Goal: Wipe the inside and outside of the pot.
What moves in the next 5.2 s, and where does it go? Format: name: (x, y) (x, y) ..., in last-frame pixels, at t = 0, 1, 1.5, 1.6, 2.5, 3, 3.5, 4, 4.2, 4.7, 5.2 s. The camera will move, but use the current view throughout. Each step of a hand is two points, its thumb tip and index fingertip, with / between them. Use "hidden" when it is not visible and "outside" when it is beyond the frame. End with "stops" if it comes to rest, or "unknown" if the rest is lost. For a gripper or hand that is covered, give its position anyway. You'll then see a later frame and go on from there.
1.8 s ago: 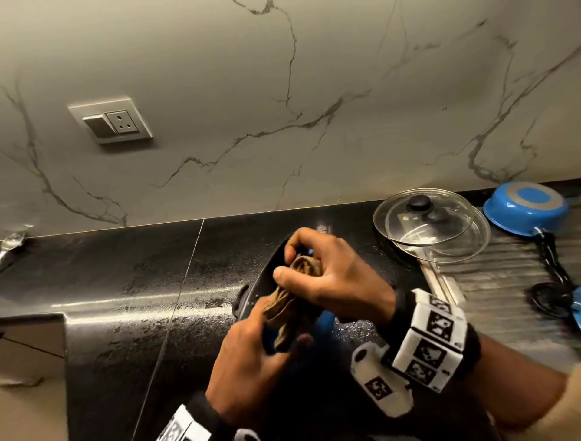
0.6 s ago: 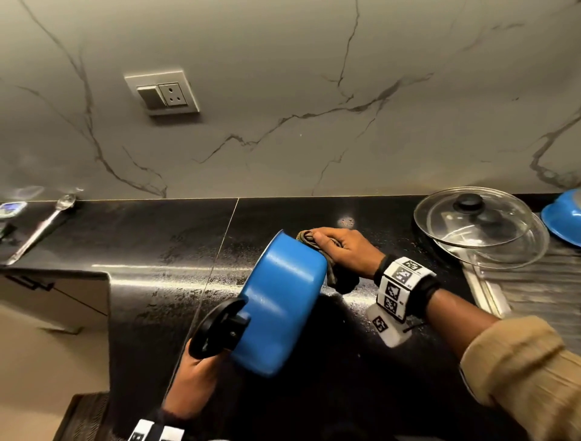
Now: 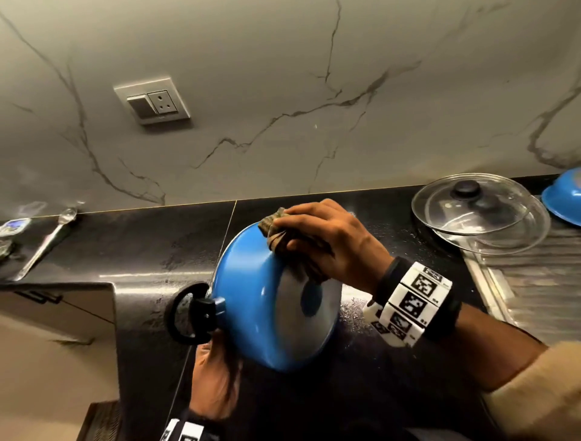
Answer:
blue two-handled pot: (275, 296) (290, 322) (295, 322) (295, 321) (295, 317) (297, 319) (302, 316) (297, 316) (302, 313) (300, 313) (297, 312)
brown striped cloth: (287, 241) (291, 291) (293, 293) (294, 293) (283, 350) (258, 285) (309, 336) (255, 293) (246, 345) (316, 287) (251, 346)
left hand: (224, 339)/(232, 302) (236, 330)/(255, 354) (235, 354)/(235, 307) (236, 354)/(240, 305) (238, 353)/(244, 312) (237, 357)/(246, 313) (237, 370)/(245, 323) (237, 372)/(246, 325) (238, 367)/(246, 323) stops
right hand: (291, 241)/(281, 221) (296, 300)/(284, 281) (298, 307)/(290, 274) (300, 305)/(291, 274) (310, 359)/(278, 344) (271, 296)/(249, 283) (331, 347)/(302, 333) (266, 303)/(248, 295) (262, 357)/(241, 347) (326, 293)/(307, 275) (269, 370)/(243, 350)

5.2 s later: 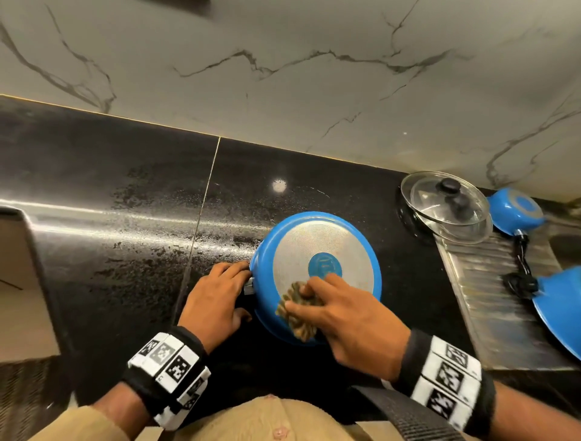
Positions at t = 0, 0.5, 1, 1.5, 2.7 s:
blue two-handled pot: (315, 276) (307, 276) (311, 277) (306, 275) (344, 280)
brown striped cloth: (298, 310) (350, 268) (324, 306) (356, 299) (462, 301)
left hand: (242, 329)/(249, 282) (246, 321)/(251, 276) (243, 320)/(246, 276) (244, 317)/(246, 276) (285, 323)/(274, 299)
right hand: (323, 335)/(288, 315) (354, 283)/(334, 259) (339, 327)/(307, 299) (358, 323)/(332, 290) (444, 306)/(433, 281)

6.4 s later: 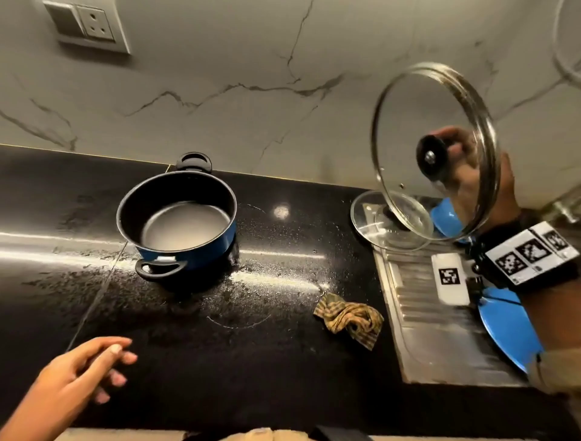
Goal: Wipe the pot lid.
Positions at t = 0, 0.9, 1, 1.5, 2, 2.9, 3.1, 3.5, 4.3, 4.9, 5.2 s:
brown striped cloth: (350, 319) (350, 319) (350, 319) (350, 319) (336, 306) (271, 327) (296, 273) (250, 286) (266, 268) (252, 305) (291, 273)
large glass lid with black knob: (434, 155) (289, 264) (279, 287) (245, 291) (251, 287) (258, 299) (263, 303) (266, 305) stops
left hand: (115, 348)/(128, 349) (206, 300)/(173, 215) (220, 302)/(205, 218) (215, 284)/(214, 283) (220, 265)/(222, 266) (225, 276)/(227, 244) (230, 277)/(233, 243) (237, 256)/(240, 244) (238, 265)/(249, 243) stops
right hand: (448, 145)/(436, 139) (297, 234)/(275, 229) (284, 252)/(264, 252) (332, 259)/(322, 248) (351, 310)/(326, 291) (293, 340)/(271, 331) (311, 292)/(296, 278) (270, 305)/(242, 284) (278, 279)/(261, 273) (258, 312)/(247, 310) (300, 282)/(285, 277)

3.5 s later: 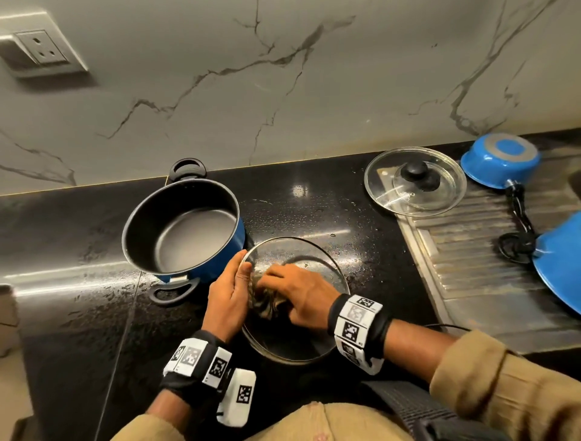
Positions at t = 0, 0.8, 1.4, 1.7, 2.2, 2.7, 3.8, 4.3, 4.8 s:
brown striped cloth: (265, 296) (279, 271) (271, 315) (308, 269) (319, 317) (416, 254) (342, 314) (338, 310) (298, 256)
large glass lid with black knob: (293, 300) (297, 301) (299, 301) (298, 301) (293, 286) (314, 270) (301, 301) stops
left hand: (248, 263)/(249, 248) (252, 271)/(259, 245) (253, 272)/(262, 249) (252, 272)/(258, 247) (254, 255)/(259, 243) (308, 287)/(323, 259) (307, 363)/(324, 346) (316, 288)/(302, 271) (316, 292)/(308, 269)
right hand: (294, 306)/(259, 291) (298, 276)/(277, 274) (283, 316)/(271, 315) (322, 274)/(305, 272) (346, 311)/(314, 304) (427, 262)/(418, 233) (345, 337)/(330, 307) (331, 326)/(328, 294) (301, 252)/(289, 247)

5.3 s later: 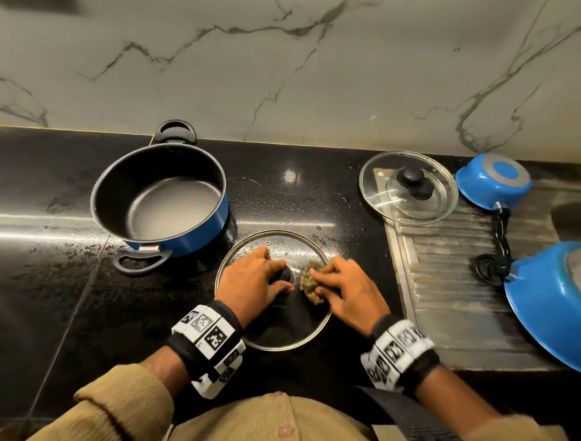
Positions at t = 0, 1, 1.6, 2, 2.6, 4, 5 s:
brown striped cloth: (313, 282) (313, 290) (283, 243) (312, 299) (289, 246) (354, 323) (292, 255)
large glass lid with black knob: (275, 290) (276, 291) (276, 291) (276, 291) (275, 290) (281, 299) (284, 305)
left hand: (294, 283)/(286, 256) (294, 282)/(287, 258) (294, 284)/(284, 268) (295, 285)/(280, 259) (294, 284)/(278, 265) (284, 299)/(299, 273) (293, 311)/(288, 299)
right hand: (316, 292)/(310, 277) (315, 299)/(312, 287) (284, 238)/(279, 232) (313, 309)/(314, 298) (291, 245)/(285, 241) (352, 327)/(347, 308) (297, 255)/(287, 247)

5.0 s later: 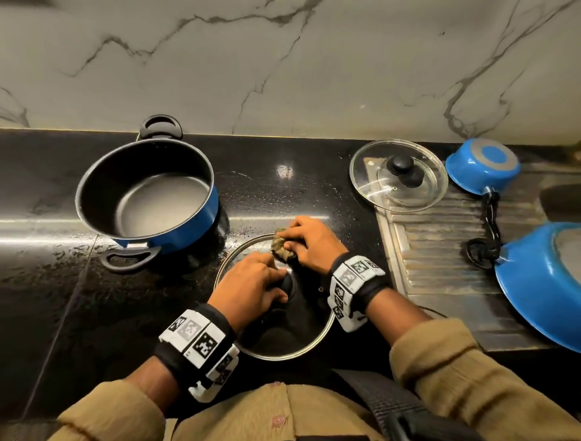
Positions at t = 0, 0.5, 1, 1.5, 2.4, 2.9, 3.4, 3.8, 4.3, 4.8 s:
brown striped cloth: (283, 247) (305, 283) (297, 264) (338, 312) (288, 253) (320, 287) (254, 246) (293, 246) (313, 273) (312, 281)
left hand: (285, 302)/(280, 291) (288, 302)/(281, 289) (286, 301)/(284, 287) (300, 291)/(276, 280) (281, 290)/(274, 282) (287, 287)/(281, 277) (274, 323)/(272, 299) (281, 316)/(278, 292) (279, 310)/(272, 289) (287, 284)/(282, 274)
right hand: (288, 246)/(278, 239) (307, 288)/(300, 281) (299, 268)/(295, 261) (343, 317)/(330, 305) (288, 253)/(277, 246) (324, 293)/(312, 285) (266, 250)/(243, 256) (313, 247)/(284, 248) (312, 276)/(306, 274) (314, 283)/(311, 278)

